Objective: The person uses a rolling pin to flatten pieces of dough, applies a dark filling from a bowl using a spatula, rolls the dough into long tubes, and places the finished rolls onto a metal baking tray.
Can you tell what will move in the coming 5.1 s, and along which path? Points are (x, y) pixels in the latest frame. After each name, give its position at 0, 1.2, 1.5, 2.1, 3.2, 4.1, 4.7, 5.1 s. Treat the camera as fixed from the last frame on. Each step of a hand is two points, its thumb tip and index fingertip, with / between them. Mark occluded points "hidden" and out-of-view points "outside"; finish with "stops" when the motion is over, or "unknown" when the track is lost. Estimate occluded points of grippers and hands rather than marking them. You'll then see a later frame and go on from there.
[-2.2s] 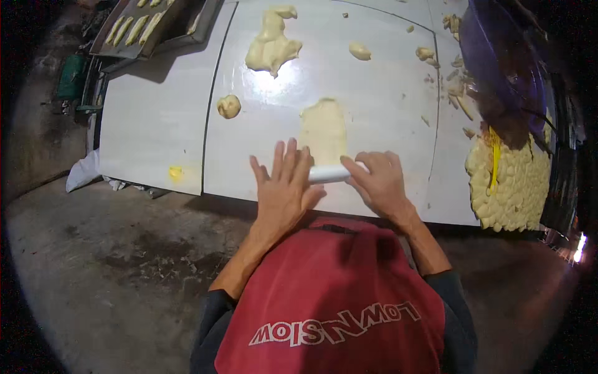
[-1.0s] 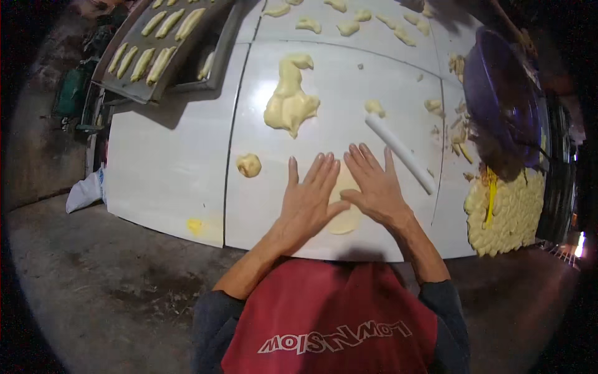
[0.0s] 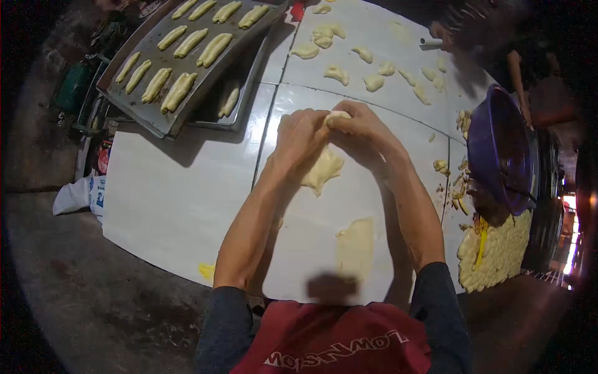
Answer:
white rolling pin: (409, 209) (409, 209) (409, 209) (411, 208) (410, 221) (398, 278) (413, 227) (423, 208)
wider pale dough piece: (337, 119) (398, 252) (405, 249) (397, 245) (404, 249) (390, 246) (404, 256) (405, 253)
left hand: (329, 126)/(329, 115) (386, 270)/(395, 255) (396, 273)/(405, 253) (394, 276)/(398, 251) (398, 198)/(393, 171) (389, 284)/(385, 260) (401, 200)/(397, 174) (399, 195)/(397, 168)
right hand: (332, 123)/(330, 120) (411, 258)/(407, 246) (411, 262)/(415, 239) (414, 229)/(422, 211) (418, 202)/(429, 177) (405, 278)/(408, 263) (418, 198)/(427, 177) (426, 220)/(430, 203)

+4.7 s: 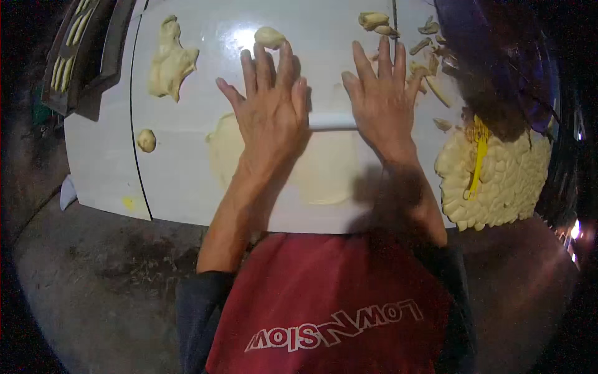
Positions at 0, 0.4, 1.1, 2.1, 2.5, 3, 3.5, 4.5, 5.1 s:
white rolling pin: (331, 122) (343, 90) (381, 98) stops
yellow spatula: (479, 154) (479, 154) (482, 146) (466, 33) (477, 44) (498, 57) (372, 164) (361, 167) (470, 96)
left hand: (303, 81)/(286, 46) (277, 73)/(253, 35) (316, 172)/(294, 126) (297, 189)/(268, 163) (298, 189)/(271, 163) (297, 189)/(271, 168) (299, 183)/(269, 165) (302, 185)/(272, 165) (312, 194)/(273, 167)
right hand: (346, 78)/(355, 45) (363, 110)/(363, 82) (475, 161)/(488, 148) (469, 37)/(469, 32) (486, 52)/(478, 56) (506, 68)/(497, 69) (393, 169)/(396, 146) (374, 179)/(389, 173) (482, 114)/(467, 105)

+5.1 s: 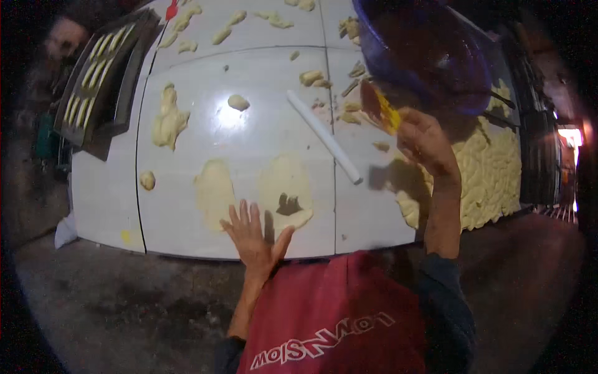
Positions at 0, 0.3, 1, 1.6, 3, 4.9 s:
yellow spatula: (385, 112) (416, 61) (412, 73) (363, 108) (258, 188) (452, 102)
left hand: (289, 228)/(254, 202) (291, 232)/(258, 207) (287, 229)/(253, 205) (268, 236)/(245, 216) (249, 243)/(239, 226) (238, 240)/(236, 228)
right hand: (398, 121)/(390, 122) (423, 66)/(427, 64) (420, 76)/(420, 83) (374, 117)/(368, 109) (267, 199)/(272, 194) (460, 116)/(463, 117)

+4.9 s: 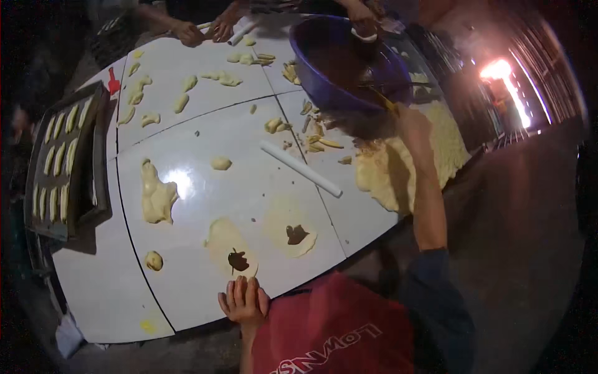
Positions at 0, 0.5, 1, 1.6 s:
yellow spatula: (388, 103) (332, 65) (397, 104) (418, 106)
left hand: (255, 286)/(248, 276) (253, 290)/(242, 275) (248, 293)/(234, 278) (241, 288)/(228, 276)
right hand: (398, 111)/(399, 110) (346, 62)/(351, 52) (411, 96)/(412, 88) (417, 113)/(408, 125)

